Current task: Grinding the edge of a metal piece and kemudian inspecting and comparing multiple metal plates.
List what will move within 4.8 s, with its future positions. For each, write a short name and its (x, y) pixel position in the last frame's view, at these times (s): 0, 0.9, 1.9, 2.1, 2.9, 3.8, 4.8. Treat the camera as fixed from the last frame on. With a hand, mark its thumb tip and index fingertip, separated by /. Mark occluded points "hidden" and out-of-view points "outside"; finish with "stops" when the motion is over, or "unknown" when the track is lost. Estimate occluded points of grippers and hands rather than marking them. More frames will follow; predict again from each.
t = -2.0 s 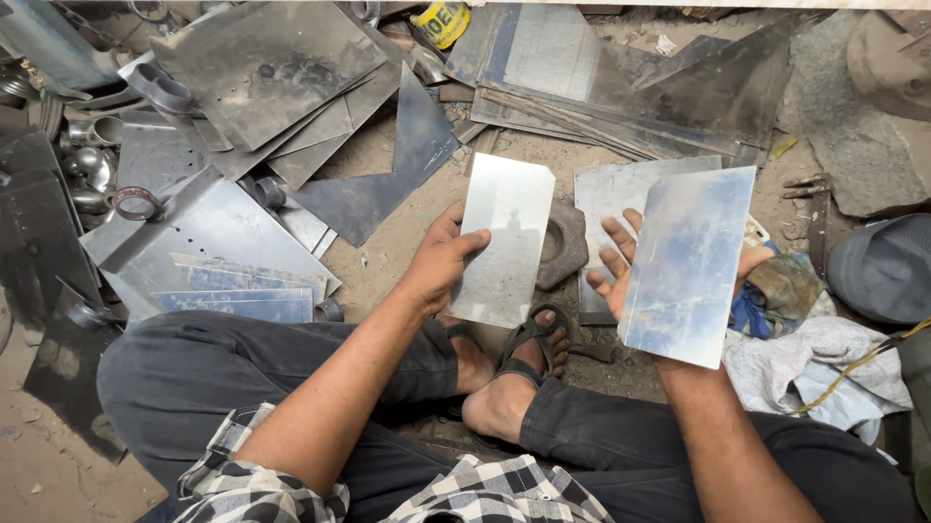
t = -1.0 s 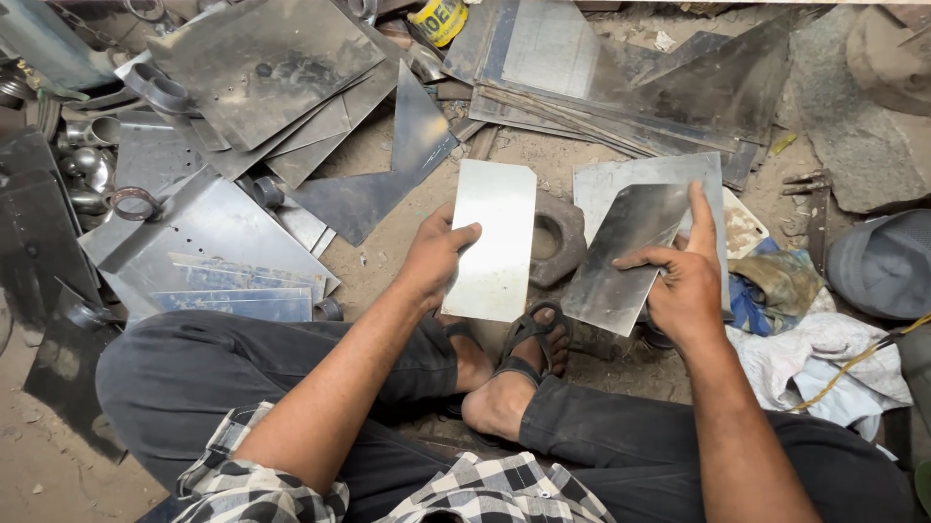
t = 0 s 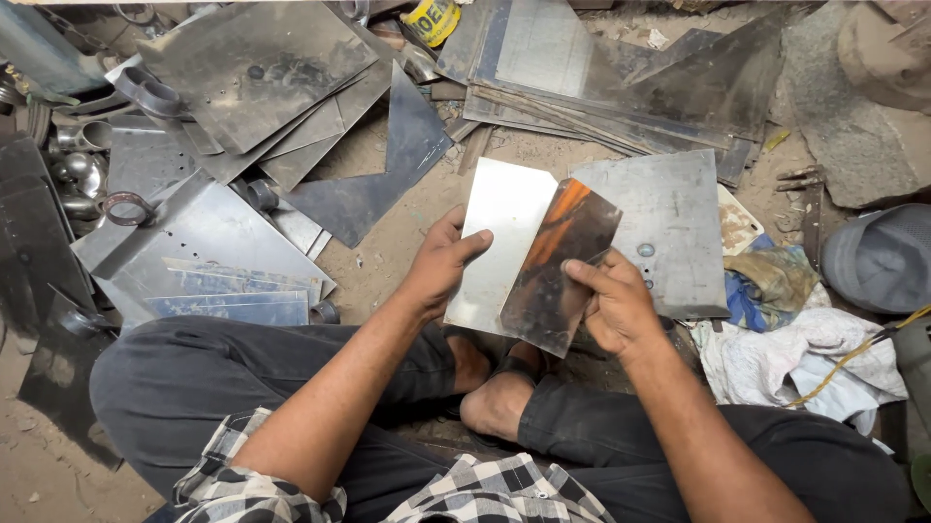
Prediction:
shiny steel plate with clipped corners: (498, 243) (507, 245) (509, 251) (511, 250) (511, 251) (510, 269) (509, 272)
shiny steel plate with bluish back: (560, 267) (589, 261) (594, 263) (594, 262) (596, 263) (586, 275) (582, 276)
left hand: (489, 234)/(494, 215) (493, 236)/(496, 210) (496, 242)/(497, 216) (497, 241)/(500, 216) (497, 244)/(498, 217) (498, 263)/(493, 235) (472, 244)/(482, 233)
right hand: (572, 265)/(577, 254) (600, 250)/(604, 229) (601, 250)/(604, 231) (600, 249)/(605, 230) (603, 251)/(608, 230) (587, 261)/(590, 244) (644, 237)/(605, 238)

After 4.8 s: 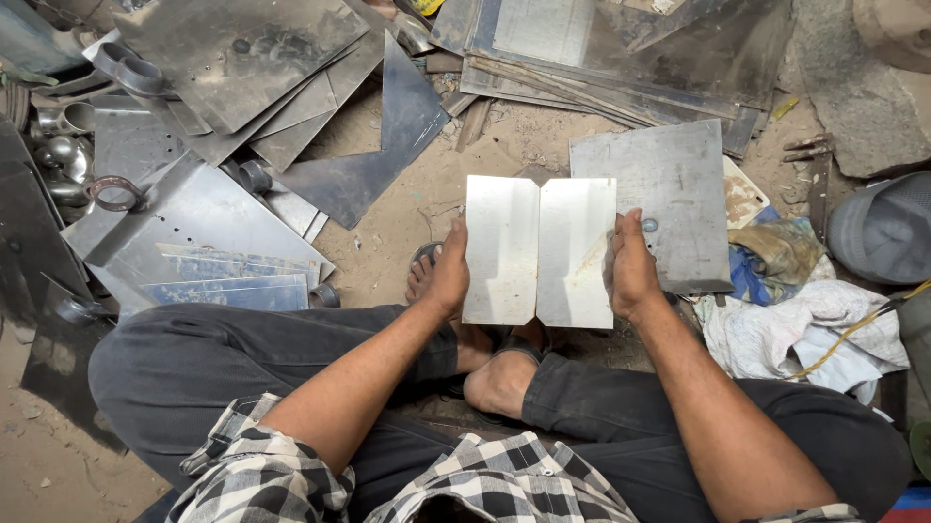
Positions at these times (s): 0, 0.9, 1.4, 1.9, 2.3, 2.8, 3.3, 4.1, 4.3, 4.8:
left hand: (463, 223)/(474, 211) (462, 220)/(467, 216) (465, 224)/(465, 220) (458, 219)/(473, 212) (460, 221)/(457, 222) (462, 218)/(462, 216) (458, 210)/(479, 210) stops
right hand: (639, 211)/(600, 213) (628, 209)/(597, 206) (625, 211)/(605, 217) (599, 215)/(585, 213) (601, 213)/(588, 210) (575, 231)/(583, 215) (581, 236)/(587, 215) stops

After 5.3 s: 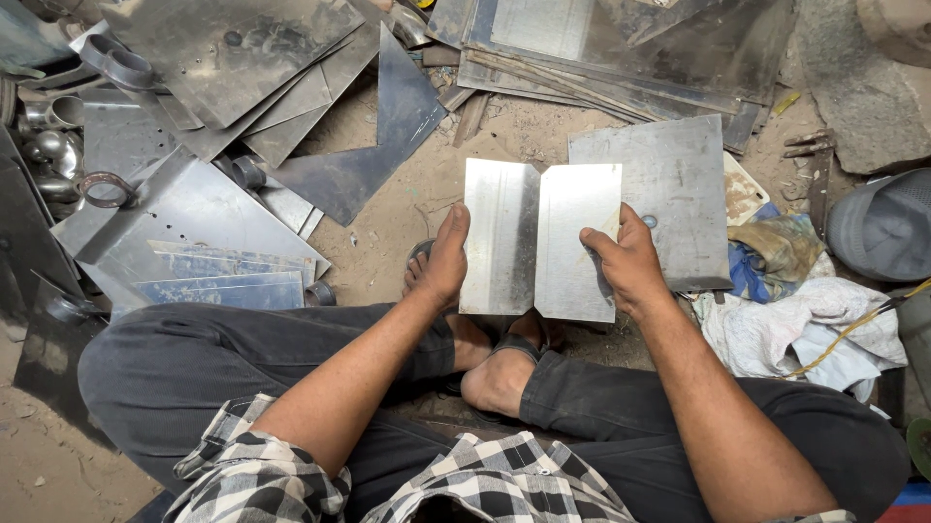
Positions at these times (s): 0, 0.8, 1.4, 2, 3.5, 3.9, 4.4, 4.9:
left hand: (458, 207)/(479, 204) (456, 207)/(483, 203) (464, 214)/(480, 204) (467, 215)/(481, 201) (503, 243)/(482, 196) stops

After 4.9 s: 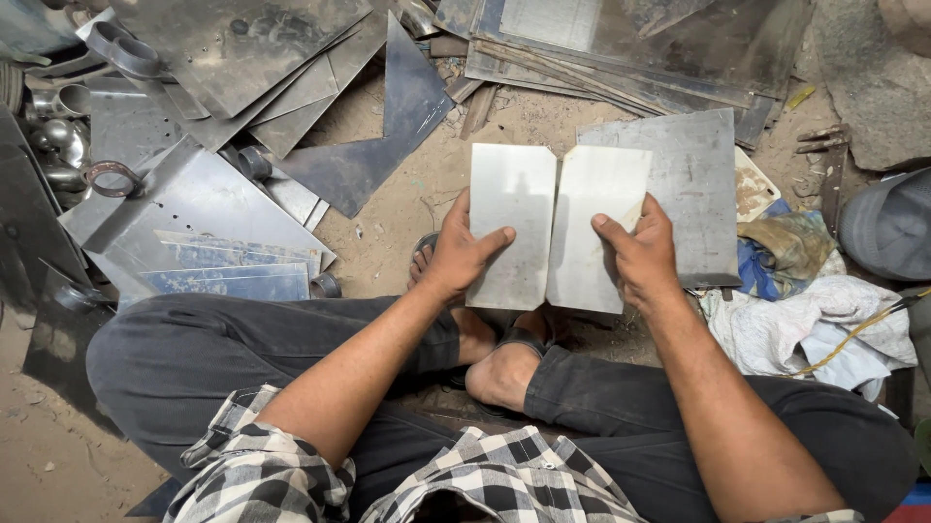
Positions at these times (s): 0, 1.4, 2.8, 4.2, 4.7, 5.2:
shiny steel plate with clipped corners: (512, 227) (506, 238) (506, 237) (483, 282) (503, 268) (491, 258)
shiny steel plate with bluish back: (596, 228) (571, 266) (532, 338) (553, 310) (595, 275) (660, 252)
left hand: (513, 234)/(496, 186) (509, 230)/(524, 196) (470, 251)/(529, 256) (532, 278)/(555, 270) (502, 305)/(553, 281) (489, 269)/(529, 287)
right hand: (598, 217)/(609, 193) (563, 260)/(561, 220) (523, 337)/(497, 237) (555, 300)/(543, 196) (610, 246)/(590, 170) (631, 226)/(553, 196)

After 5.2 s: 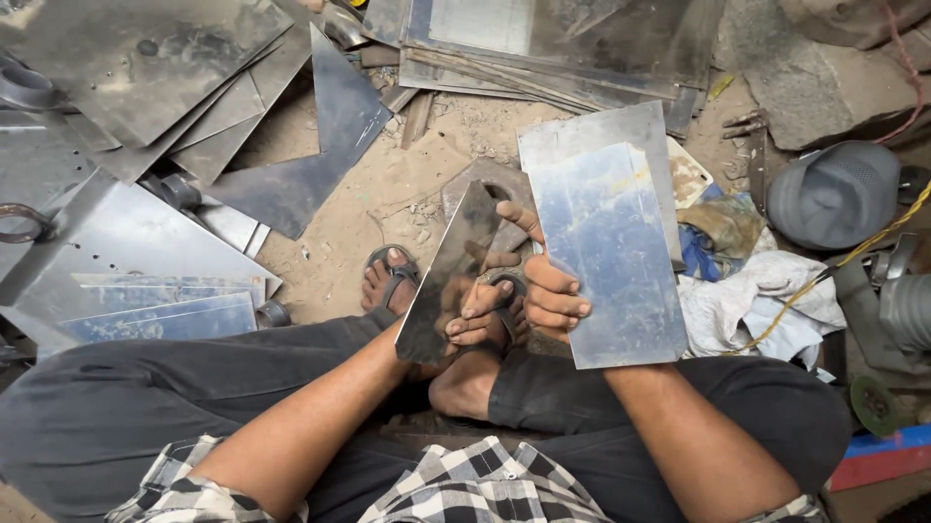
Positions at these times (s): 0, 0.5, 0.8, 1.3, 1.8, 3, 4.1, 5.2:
shiny steel plate with clipped corners: (452, 273) (454, 273) (452, 272) (435, 247) (418, 237) (469, 229) (475, 265) (469, 222)
shiny steel plate with bluish back: (611, 257) (609, 260) (606, 255) (561, 246) (537, 253) (585, 218) (510, 254) (584, 204)
left hand: (451, 284)/(492, 299) (438, 314)/(464, 319) (454, 303)/(463, 311) (462, 261)/(495, 217) (409, 221)/(472, 196) (447, 217)/(456, 206) (477, 245)/(497, 235) (456, 226)/(458, 205)
right hand: (581, 235)/(506, 210) (586, 238)/(500, 212) (573, 224)/(512, 210) (576, 197)/(540, 213) (532, 213)/(550, 212) (598, 190)/(591, 186) (519, 227)/(521, 214) (612, 189)/(619, 175)

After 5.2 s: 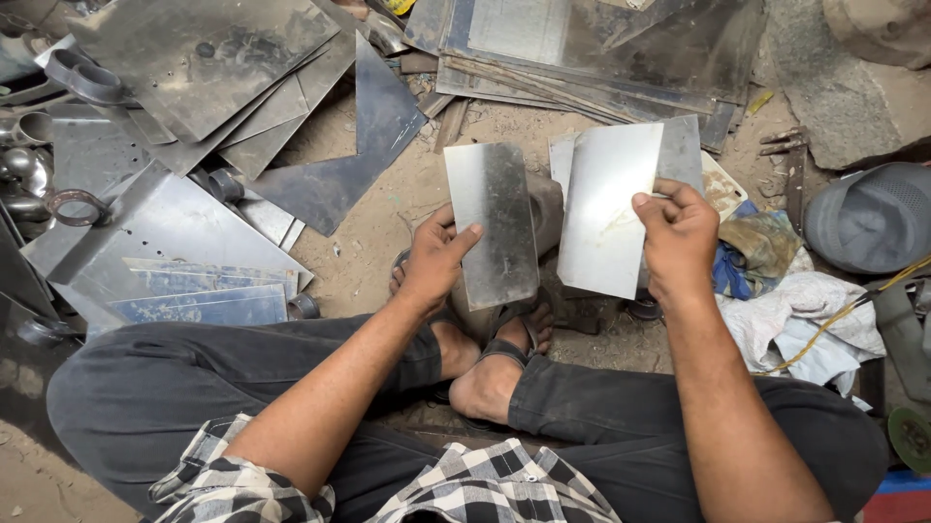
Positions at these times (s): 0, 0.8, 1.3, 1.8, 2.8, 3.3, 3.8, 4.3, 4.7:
shiny steel plate with bluish back: (608, 211) (561, 228) (541, 239) (557, 214) (559, 237) (556, 230) (556, 223) stops
left hand: (479, 228)/(482, 208) (479, 234)/(482, 213) (478, 240)/(466, 207) (475, 237)/(465, 197) (480, 228)/(461, 202) (477, 252)/(467, 227) (477, 253)/(470, 222) stops
right hand: (637, 196)/(644, 182) (587, 215)/(594, 201) (565, 237)/(569, 216) (583, 220)/(595, 204) (576, 260)/(588, 226) (570, 259)/(591, 217) (575, 259)/(590, 215) (568, 267)/(588, 217) (570, 266)/(589, 218)

